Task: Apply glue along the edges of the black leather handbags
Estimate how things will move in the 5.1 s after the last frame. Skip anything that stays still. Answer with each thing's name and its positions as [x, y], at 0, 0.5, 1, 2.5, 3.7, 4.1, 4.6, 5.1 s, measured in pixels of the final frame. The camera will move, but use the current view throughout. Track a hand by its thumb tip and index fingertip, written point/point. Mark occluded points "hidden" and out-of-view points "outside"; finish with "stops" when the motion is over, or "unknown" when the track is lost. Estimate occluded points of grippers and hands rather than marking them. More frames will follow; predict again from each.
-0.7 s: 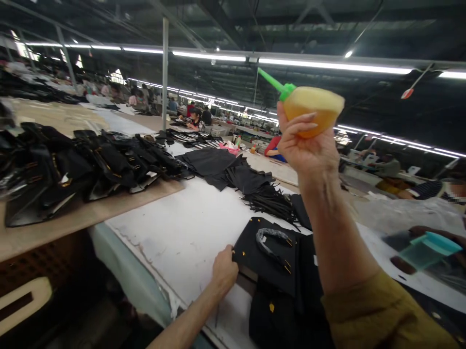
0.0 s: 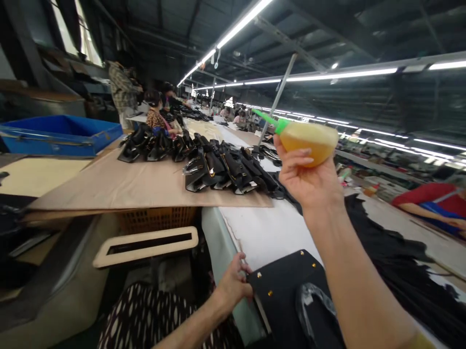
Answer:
yellow glue bottle with green nozzle: [307, 142] [258, 226] [264, 224] [258, 63] [345, 122] [458, 116] outside outside
black leather handbag with wrapped handles: [295, 305] [275, 283] [275, 283] [298, 324] [271, 255] [272, 250] [275, 249] [267, 233]
left hand: [258, 288]/[248, 259] [216, 291]/[218, 262] [192, 281]/[188, 277] [273, 316]/[276, 318] [289, 213]/[282, 210] [266, 222]/[273, 218] [274, 212]/[275, 213] [295, 206]/[291, 209]
right hand: [317, 142]/[281, 137] [266, 220]/[242, 220] [273, 219]/[248, 219] [274, 61]/[249, 35] [372, 112]/[328, 112] outside/[412, 110] outside/[443, 149] outside

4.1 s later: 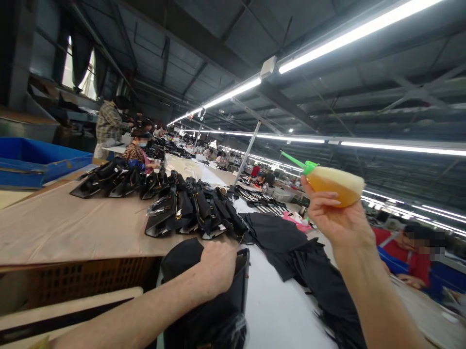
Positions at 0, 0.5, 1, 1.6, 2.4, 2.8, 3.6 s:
yellow glue bottle with green nozzle: [334, 186] [379, 219] [405, 245] [394, 324] [330, 305] [324, 307] [311, 286]
black leather handbag with wrapped handles: [215, 310] [220, 310] [212, 289] [227, 288] [226, 273] [234, 262] [215, 267]
left hand: [221, 275]/[230, 269] [230, 262]/[233, 263] [248, 255]/[245, 257] [246, 274]/[246, 280] [251, 271]/[249, 275] [256, 262]/[256, 258] [227, 252]/[240, 241]
right hand: [349, 182]/[314, 178] [377, 219]/[335, 207] [397, 242]/[356, 223] [397, 317]/[366, 293] [327, 299]/[305, 280] [326, 300]/[312, 283] [325, 279]/[308, 268]

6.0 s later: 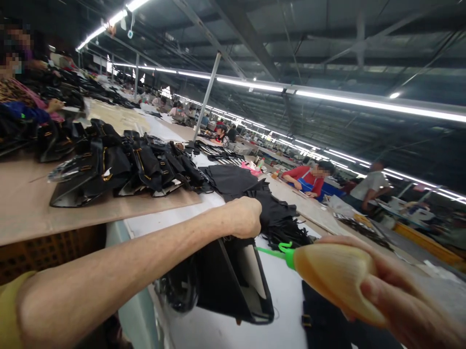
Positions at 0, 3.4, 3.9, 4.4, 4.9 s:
yellow glue bottle with green nozzle: [338, 277] hidden hidden hidden outside
black leather handbag with wrapped handles: [217, 273] hidden [211, 302] [210, 327] outside

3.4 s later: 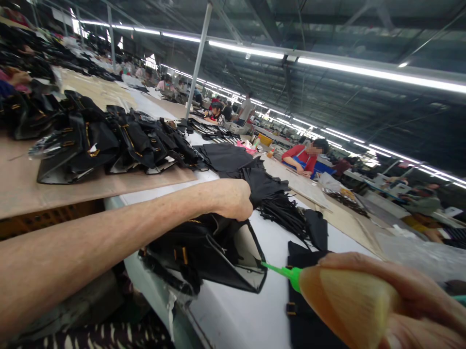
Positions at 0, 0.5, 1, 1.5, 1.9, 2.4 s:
yellow glue bottle with green nozzle: hidden hidden hidden [343, 292] [331, 293] [333, 308]
black leather handbag with wrapped handles: hidden [205, 254] [203, 271] [192, 293] stops

